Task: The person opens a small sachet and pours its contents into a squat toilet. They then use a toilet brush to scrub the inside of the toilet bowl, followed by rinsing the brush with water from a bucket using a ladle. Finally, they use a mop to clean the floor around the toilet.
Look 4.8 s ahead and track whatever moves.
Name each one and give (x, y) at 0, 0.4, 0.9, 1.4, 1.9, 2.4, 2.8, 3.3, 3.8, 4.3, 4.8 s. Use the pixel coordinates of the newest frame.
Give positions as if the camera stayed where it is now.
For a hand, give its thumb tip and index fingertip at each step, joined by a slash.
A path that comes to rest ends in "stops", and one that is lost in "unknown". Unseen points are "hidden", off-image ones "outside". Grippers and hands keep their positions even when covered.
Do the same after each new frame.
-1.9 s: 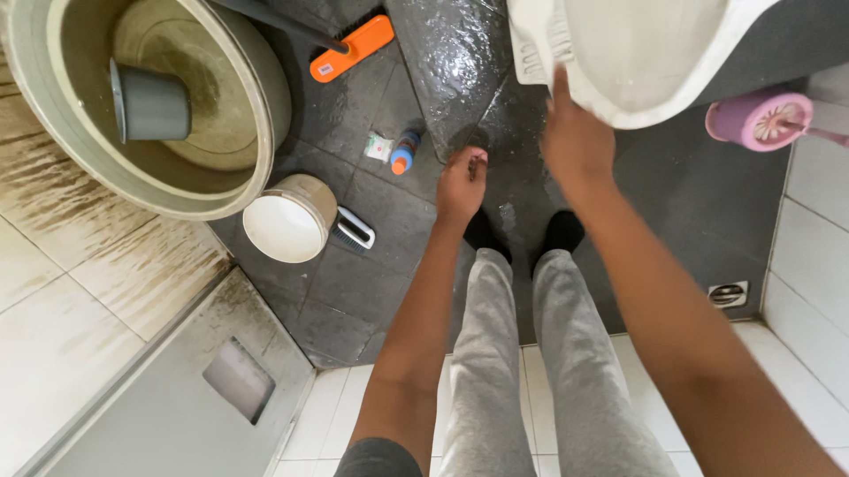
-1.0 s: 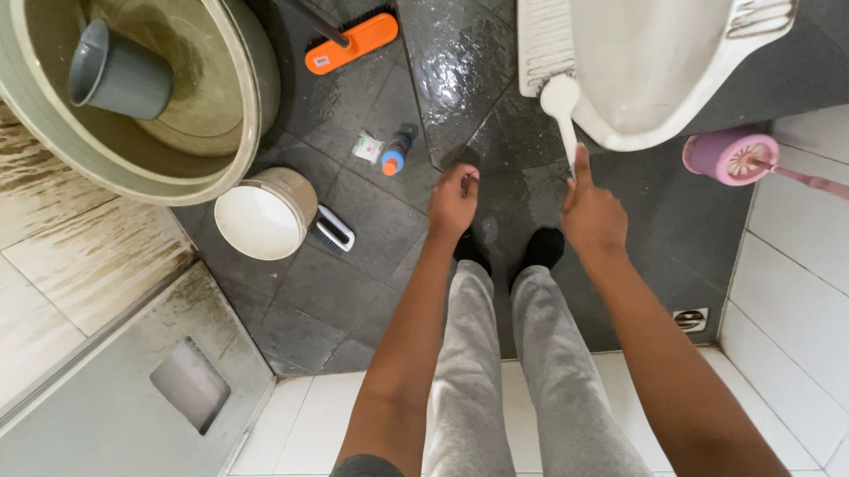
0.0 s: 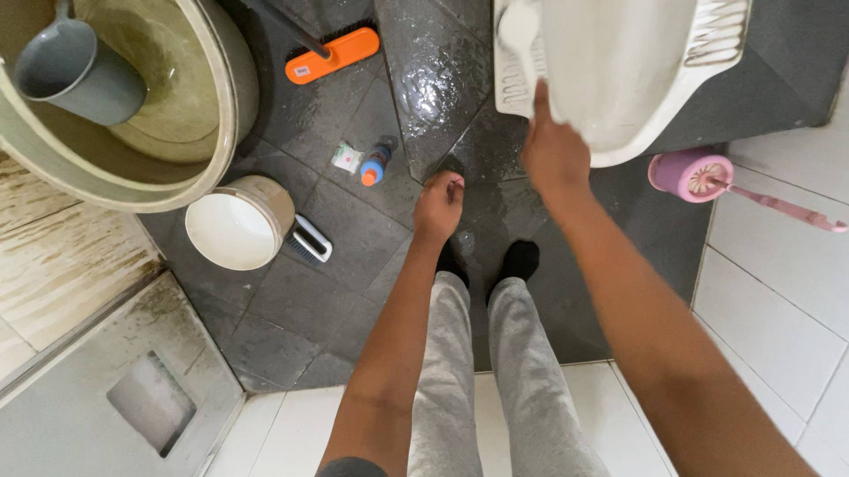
white long-handled toilet brush: (532, 73) (531, 131) (532, 156) (530, 85) (544, 49) (586, 162) (760, 214) hidden outside outside outside
left hand: (459, 183)/(458, 181) (453, 183)/(453, 180) (454, 189)/(453, 186) (455, 186)/(455, 184) (455, 187)/(455, 184) (463, 206)/(464, 202) (519, 273)/(520, 266) outside outside outside outside
right hand: (532, 123)/(548, 78) (536, 170)/(546, 126) (535, 196)/(546, 156) (534, 134)/(548, 94) (538, 85)/(558, 39) (588, 200)/(601, 164) (729, 267)/(714, 271) unknown

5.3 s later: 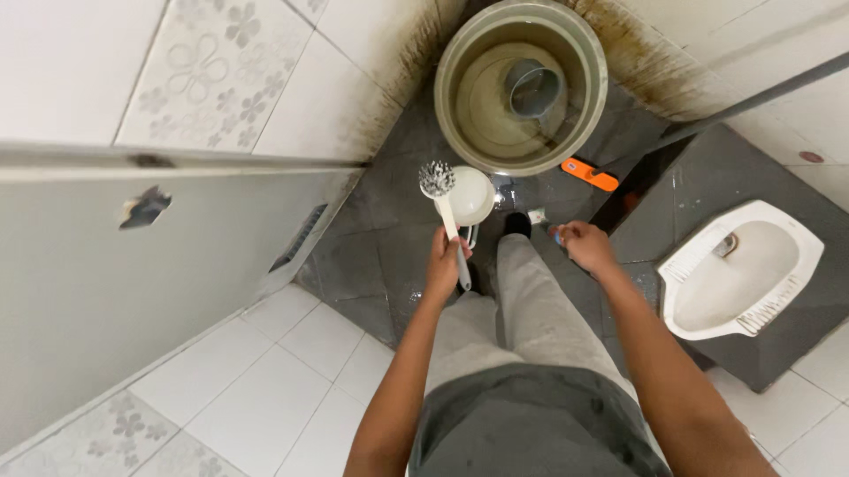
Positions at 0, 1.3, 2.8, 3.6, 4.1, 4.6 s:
white long-handled toilet brush: (450, 225) (446, 158) (628, 273) (673, 301) (674, 298) (708, 327)
gray plastic water ladle: (532, 89) (499, 123) (662, 274) (683, 279) stops
left hand: (456, 238)/(460, 230) (450, 172)/(441, 166) (627, 282)/(621, 281) (619, 304)/(612, 301) (613, 305)/(606, 303) (663, 306)/(666, 276)
right hand: (563, 228)/(563, 231) (502, 152)/(510, 144) (641, 304)/(663, 303) (668, 319)/(675, 313) (669, 315)/(675, 309) (697, 348)/(705, 342)

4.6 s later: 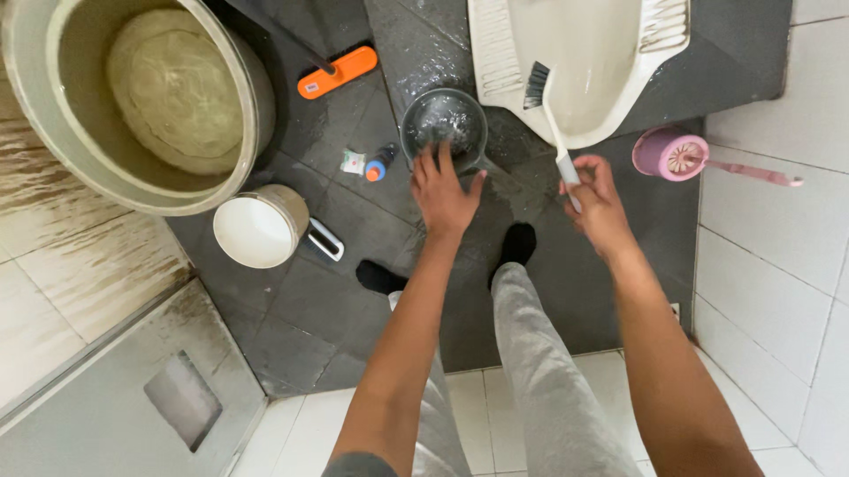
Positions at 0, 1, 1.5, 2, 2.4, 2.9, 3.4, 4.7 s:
white long-handled toilet brush: (557, 138) (537, 150) (506, 88) (504, 66) (533, 135) (516, 123) (509, 58) (311, 294)
gray plastic water ladle: (444, 131) (433, 112) (423, 33) (418, 28) (418, 28) (422, 36) (416, 46) hidden
left hand: (484, 172)/(444, 135) (466, 150)/(424, 66) (456, 88)/outside (471, 207)/(455, 181) (455, 165)/(440, 148) (449, 131)/(438, 121) (440, 138)/(432, 131) (314, 323)/(316, 321)
right hand: (570, 183)/(573, 160) (549, 187)/(551, 151) (515, 131)/(518, 93) (516, 113)/(519, 74) (541, 171)/(542, 137) (523, 161)/(526, 124) (518, 99)/(523, 61) (322, 291)/(325, 281)

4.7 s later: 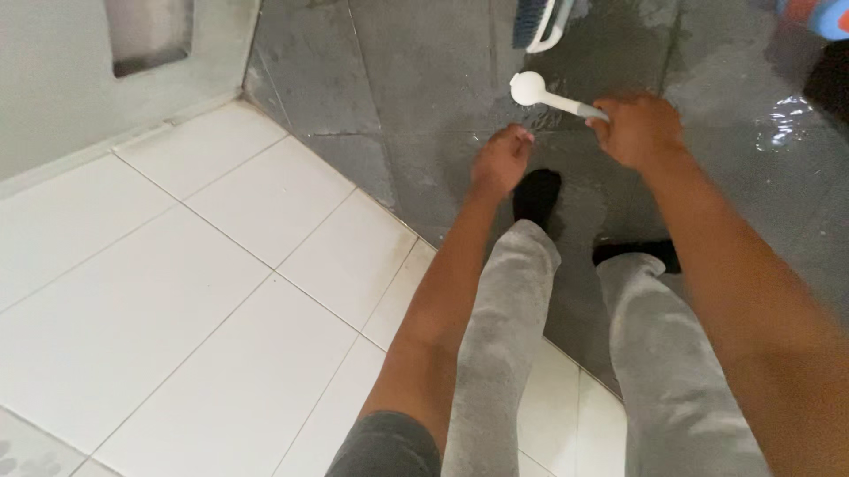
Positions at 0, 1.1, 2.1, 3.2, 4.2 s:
white long-handled toilet brush: (568, 105) (552, 139) outside outside outside
white hand scrub brush with dark bristles: (541, 21) (629, 124) outside outside outside
left hand: (527, 139)/(527, 137) (551, 148)/(551, 133) outside outside outside
right hand: (591, 121)/(599, 111) (641, 109)/(663, 98) outside outside outside

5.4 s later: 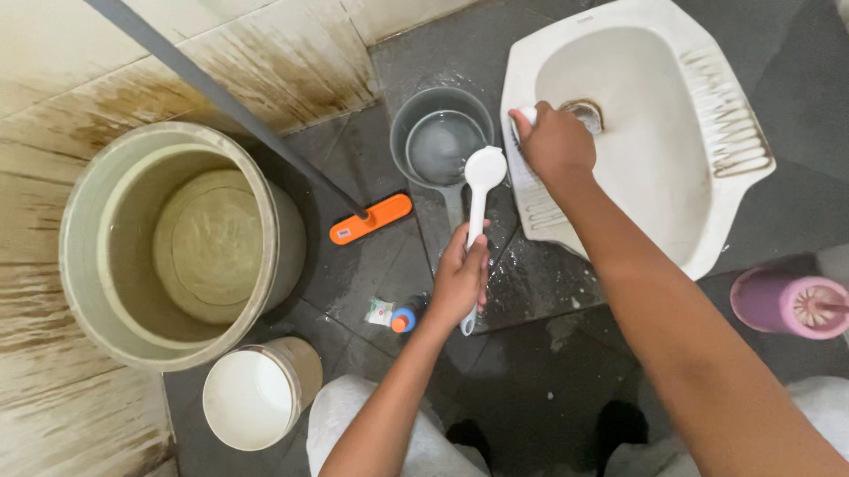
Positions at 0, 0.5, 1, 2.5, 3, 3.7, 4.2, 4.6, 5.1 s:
white long-handled toilet brush: (476, 232) (447, 214) (444, 217) (501, 315) (472, 310) (462, 301) stops
white hand scrub brush with dark bristles: (525, 135) (534, 177) (545, 218) (553, 225) (551, 262) (535, 230) (529, 259) (526, 229) (536, 173)
left hand: (483, 238)/(490, 225) (479, 228)/(487, 213) (480, 221)/(488, 208) (490, 290)/(479, 268) (467, 307)/(450, 289) (469, 291)/(457, 292) (466, 292)/(454, 294) (467, 292)/(455, 293) (472, 289)/(453, 282)
right hand: (513, 116)/(540, 128) (521, 164)/(549, 176) (534, 202)/(562, 218) (539, 234)/(557, 218) (538, 272)/(549, 258) (520, 235)/(537, 221) (517, 269)/(533, 261) (510, 233)/(538, 231) (515, 167)/(548, 177)

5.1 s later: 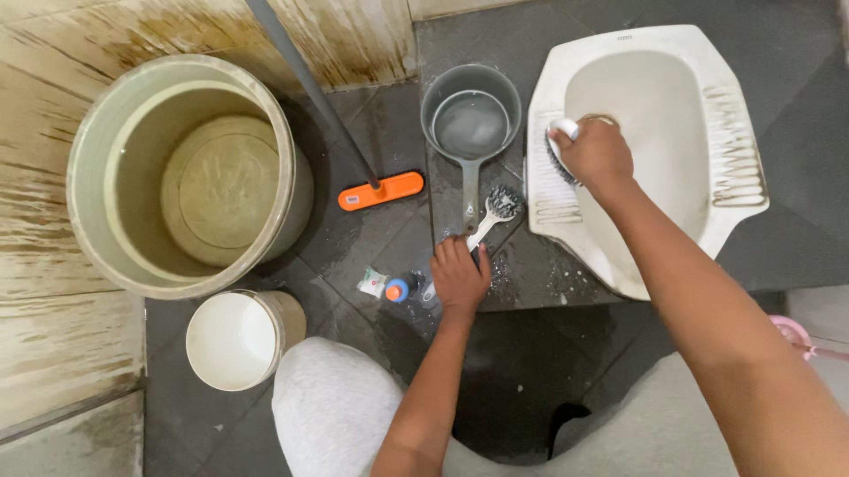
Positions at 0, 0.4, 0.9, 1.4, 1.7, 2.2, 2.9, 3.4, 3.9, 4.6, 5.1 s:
gray plastic water ladle: (471, 115) (471, 115) (469, 68) (494, 54) stops
white hand scrub brush with dark bristles: (564, 146) (549, 169) (550, 126) (560, 123) (565, 116) (577, 72) (575, 64) (578, 89) (560, 130) (612, 222) (623, 244)
left hand: (481, 246)/(464, 238) (484, 231)/(451, 218) (483, 146)/(463, 118) (585, 234)/(563, 192) (577, 234)/(561, 192) (603, 243)/(547, 181) (596, 238)/(537, 173) (590, 233)/(536, 168) (590, 235)/(535, 170) (557, 226)/(539, 177) (561, 225)/(547, 178)
right hand: (547, 136)/(574, 153) (537, 165)/(557, 177) (543, 122)/(547, 100) (550, 129)/(568, 89) (544, 130)/(550, 96) (560, 87)/(591, 36) (557, 78)/(594, 18) (561, 94)/(596, 49) (540, 145)/(567, 101) (615, 203)/(625, 198) (623, 223)/(634, 217)

